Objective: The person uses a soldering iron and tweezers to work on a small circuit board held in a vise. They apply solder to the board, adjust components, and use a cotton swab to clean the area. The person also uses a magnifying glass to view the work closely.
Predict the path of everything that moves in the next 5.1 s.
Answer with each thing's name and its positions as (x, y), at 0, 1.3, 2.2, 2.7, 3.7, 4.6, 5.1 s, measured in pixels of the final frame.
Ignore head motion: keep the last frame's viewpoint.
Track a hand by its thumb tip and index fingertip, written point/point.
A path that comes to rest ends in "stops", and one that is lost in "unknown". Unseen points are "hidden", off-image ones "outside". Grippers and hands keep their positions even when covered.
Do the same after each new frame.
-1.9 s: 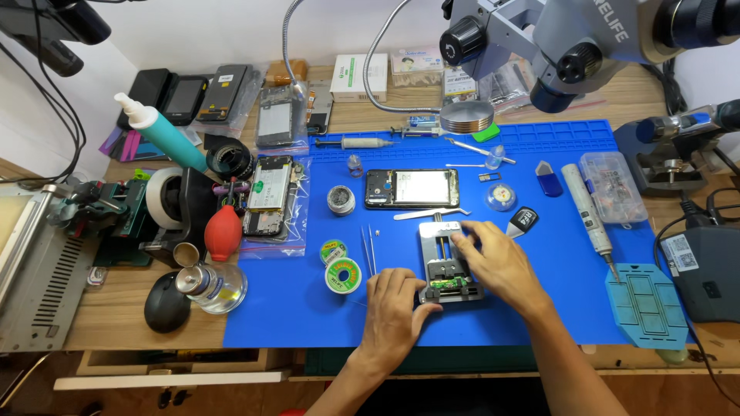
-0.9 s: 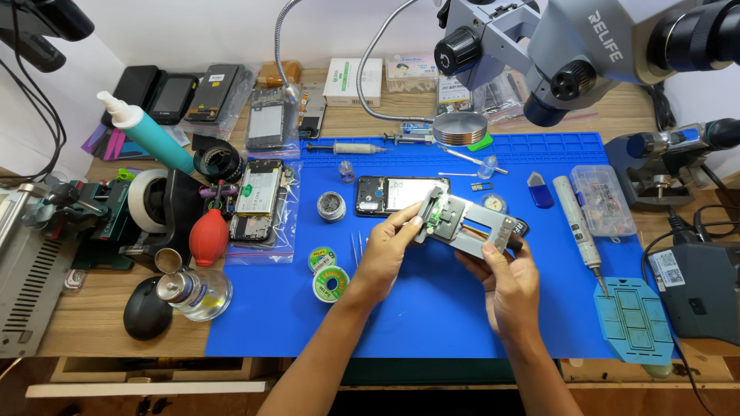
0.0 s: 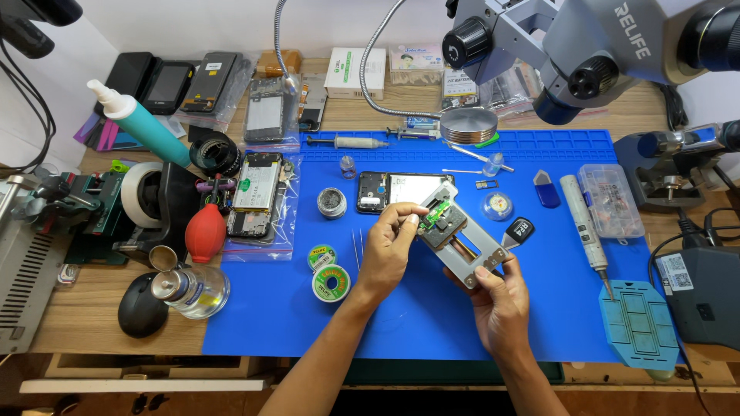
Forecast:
gray metal vise with green circuit board: (459, 239) (443, 274) (437, 281) (431, 287) stops
silver precision knife: (478, 157) (478, 157) (478, 157) (478, 157) hidden (328, 237) (294, 265)
white solder wire spool with green label: (331, 283) (331, 283) (331, 283) (331, 283) (331, 283) (331, 283) (310, 298)
left hand: (414, 217)/(428, 212) (421, 235)/(427, 227) (418, 247)/(423, 237) (346, 214)/(350, 202) (285, 233)/(288, 220) (317, 231)/(325, 223) (288, 236)/(304, 218)
right hand: (480, 270)/(482, 245) (463, 298)/(463, 274) (452, 326)/(455, 285) (473, 305)/(470, 284) (446, 151)/(451, 154) (353, 260)/(354, 244) (320, 317)/(326, 294)

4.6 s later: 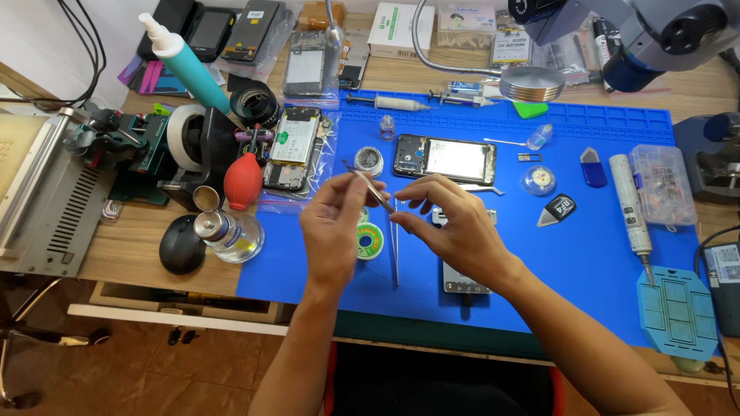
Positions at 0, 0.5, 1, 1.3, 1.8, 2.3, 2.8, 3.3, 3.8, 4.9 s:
silver precision knife: (372, 190) (337, 214) (372, 199) (392, 219) (402, 212) (406, 195) (406, 196) (404, 197) (411, 203) (422, 211)
flux syringe with black plunger: (461, 98) (461, 98) (461, 98) (447, 96) (457, 106) (495, 214) (600, 147) (586, 95) (586, 103) (561, 120)
round silver gooseneck lamp: (532, 83) (532, 83) (532, 83) (532, 83) (532, 83) (532, 83) (532, 83) (524, 89) (528, 94) (493, 95)
white solder wire spool with green label: (367, 240) (343, 252) stops
left hand: (363, 182)/(371, 175) (333, 185)/(349, 169) (394, 197)/(406, 186) (414, 216)/(427, 209) (422, 214)/(425, 209) (425, 193)/(428, 187) (424, 197)/(427, 192) (425, 199)/(428, 194) (435, 209)/(437, 202) (449, 221)/(453, 217)
right hand: (396, 215)/(398, 199) (352, 272)/(360, 251) (487, 158)/(485, 150) (455, 108)/(450, 95) (466, 111)/(463, 103) (504, 226)/(491, 211) (557, 128)/(575, 108) (549, 81)/(545, 73) (546, 98)/(552, 69) (510, 124)/(523, 78)

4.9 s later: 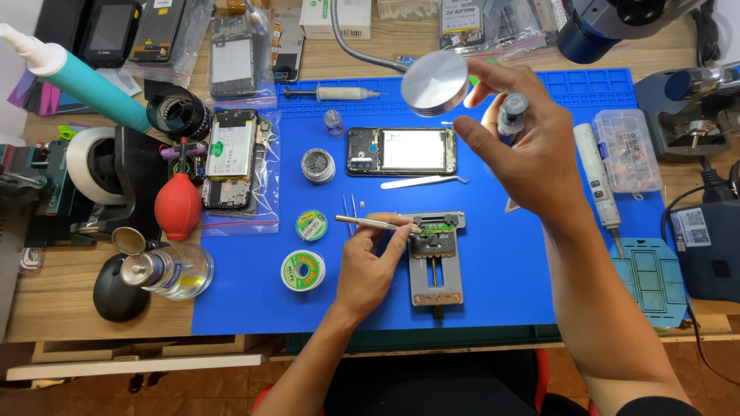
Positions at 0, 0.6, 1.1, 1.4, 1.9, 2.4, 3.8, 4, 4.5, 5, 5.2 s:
flux syringe with black plunger: (511, 117) (532, 191) (497, 217) (486, 221) (482, 221) (481, 224) (482, 226) (482, 225) (483, 226) (604, 198) (585, 199)
right hand: (456, 121)/(465, 65) (605, 153)/(560, 200) (540, 179)/(518, 211) (520, 190)/(505, 202) (513, 194)/(500, 204) (510, 199)/(498, 207) (509, 200)/(496, 210) (509, 204)/(495, 212) (511, 204)/(497, 214) (633, 208)/(659, 175) (585, 185)/(613, 157)

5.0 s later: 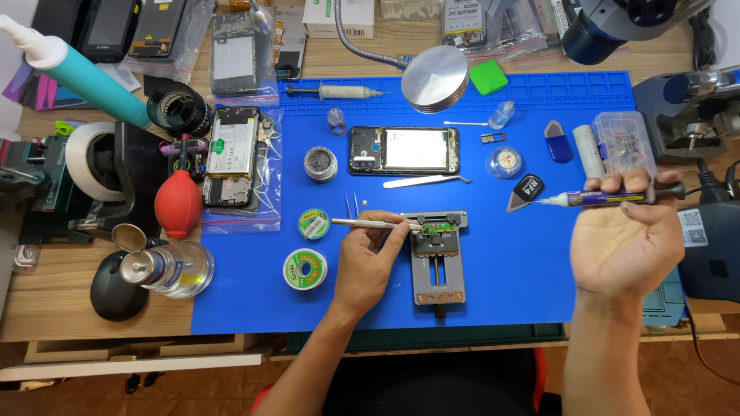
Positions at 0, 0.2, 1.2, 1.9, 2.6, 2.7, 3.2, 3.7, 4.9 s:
silver precision knife: (372, 224) (374, 225) (371, 225) (365, 222) (364, 224) (367, 229) (370, 243) (366, 257) hidden
flux syringe with black plunger: (604, 199) (584, 200) (506, 194) stops
soldering iron with green grip: hidden hidden hidden outside outside outside (689, 291) outside outside
left hand: (405, 228)/(404, 222) (405, 229)/(404, 221) (404, 219)/(404, 220) (382, 213)/(378, 209) (389, 216)/(386, 212) (397, 222)/(395, 219) (405, 241)/(405, 231) (392, 243)/(390, 240) unknown
right hand: (633, 208)/(658, 176) (585, 186)/(612, 158) (535, 203)/(538, 195) outside outside outside (683, 264)/(657, 269) outside outside

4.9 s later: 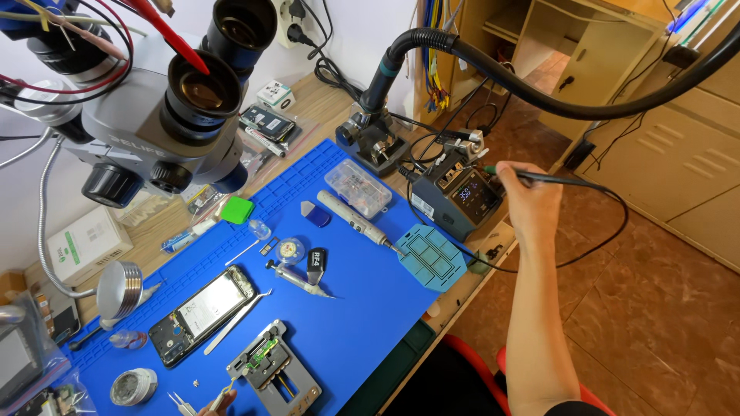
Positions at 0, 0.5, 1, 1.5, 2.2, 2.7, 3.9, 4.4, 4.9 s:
silver precision knife: hidden hidden (219, 411) (219, 407) outside outside outside outside outside
soldering iron with green grip: (526, 176) (514, 173) (519, 176) (518, 173) (431, 255) (308, 333) (302, 349) (305, 342) (300, 350)
right hand: (492, 171)/(493, 169) (506, 158)/(496, 187) (506, 164)/(502, 170) (495, 168)/(495, 168) (415, 255)/(411, 253) (276, 353)/(272, 343) (282, 362)/(279, 350) (286, 357)/(284, 345) (279, 366)/(275, 352)

